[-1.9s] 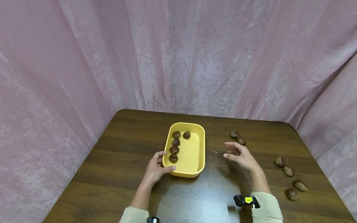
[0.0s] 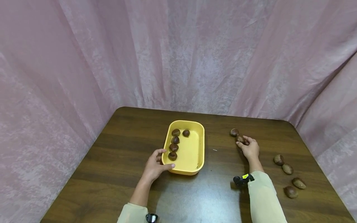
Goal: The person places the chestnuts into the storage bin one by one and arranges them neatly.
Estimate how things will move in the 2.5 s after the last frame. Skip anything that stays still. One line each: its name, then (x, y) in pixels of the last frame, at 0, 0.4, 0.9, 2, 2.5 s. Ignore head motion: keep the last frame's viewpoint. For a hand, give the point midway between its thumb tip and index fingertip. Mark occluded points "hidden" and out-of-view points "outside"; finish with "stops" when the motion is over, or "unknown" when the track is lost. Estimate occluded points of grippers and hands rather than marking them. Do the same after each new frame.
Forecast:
oval brown chestnut: (240, 139) (242, 140) (236, 141) (219, 137) (212, 135)
right hand: (239, 139) (240, 140) (234, 141) (217, 138) (209, 136)

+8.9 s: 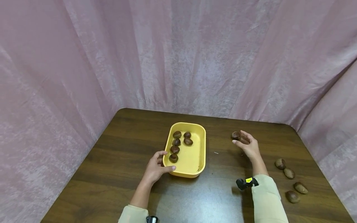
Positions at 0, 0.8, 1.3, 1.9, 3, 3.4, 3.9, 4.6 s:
round brown chestnut: (235, 135) (236, 136) (235, 136) (236, 141) (229, 145) (225, 147) (218, 146) (204, 144)
right hand: (235, 135) (235, 133) (233, 136) (234, 141) (226, 147) (223, 147) (216, 148) (203, 145)

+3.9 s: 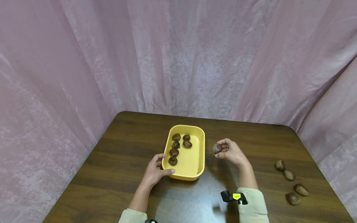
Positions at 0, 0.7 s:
round brown chestnut: (217, 148) (203, 145)
right hand: (215, 149) (202, 147)

